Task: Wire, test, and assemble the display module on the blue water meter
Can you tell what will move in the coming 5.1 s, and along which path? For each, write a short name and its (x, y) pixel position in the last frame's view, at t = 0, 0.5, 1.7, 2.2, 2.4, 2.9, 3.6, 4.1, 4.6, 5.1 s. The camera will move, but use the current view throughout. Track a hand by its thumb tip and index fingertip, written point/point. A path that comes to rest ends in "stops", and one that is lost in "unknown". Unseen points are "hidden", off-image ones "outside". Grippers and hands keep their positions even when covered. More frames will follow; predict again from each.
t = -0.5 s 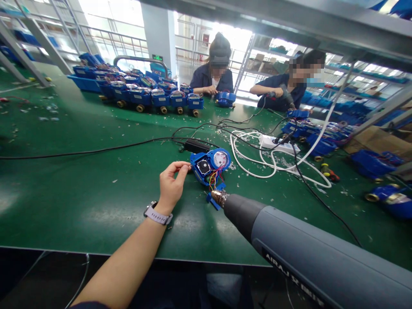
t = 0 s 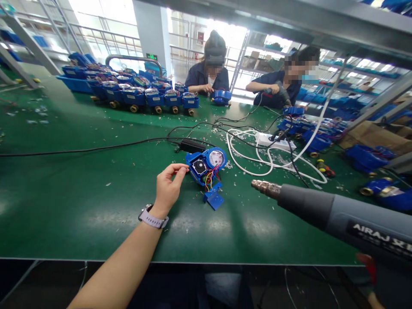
gray heat gun: hidden (353, 233) (305, 186) stops
blue wired display module: (214, 197) (218, 196) (220, 192) (214, 193) (215, 192) (216, 192) (217, 190) (217, 188) (216, 190) (217, 191)
left hand: (185, 167)/(188, 167) (209, 194)/(206, 183) (208, 181)/(205, 185) (206, 181)/(204, 184) (206, 182)/(205, 184) (209, 184)/(207, 184) (212, 184)/(208, 187) stops

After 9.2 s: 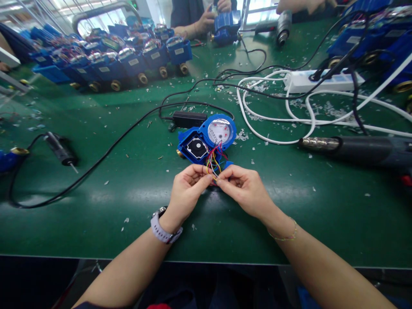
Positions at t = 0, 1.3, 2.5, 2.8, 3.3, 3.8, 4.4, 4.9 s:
left hand: (214, 175)/(211, 173) (216, 177)/(215, 180) (215, 177)/(213, 176) (215, 178)/(215, 181) (225, 188)/(217, 182) (225, 187)/(219, 179) (212, 175)/(212, 181) (204, 168)/(203, 171)
right hand: (217, 181)/(217, 186) (219, 180)/(216, 184) (221, 178)/(217, 173) (219, 179)/(217, 176) (224, 173)/(221, 173) (226, 181)/(217, 171) (222, 182)/(218, 176) (223, 182)/(218, 178)

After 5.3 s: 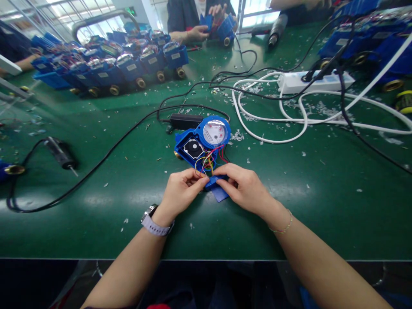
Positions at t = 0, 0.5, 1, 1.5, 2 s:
left hand: (210, 179)/(208, 182) (207, 170)/(209, 182) (214, 180)/(210, 184) (205, 173)/(208, 185) (203, 173)/(203, 180)

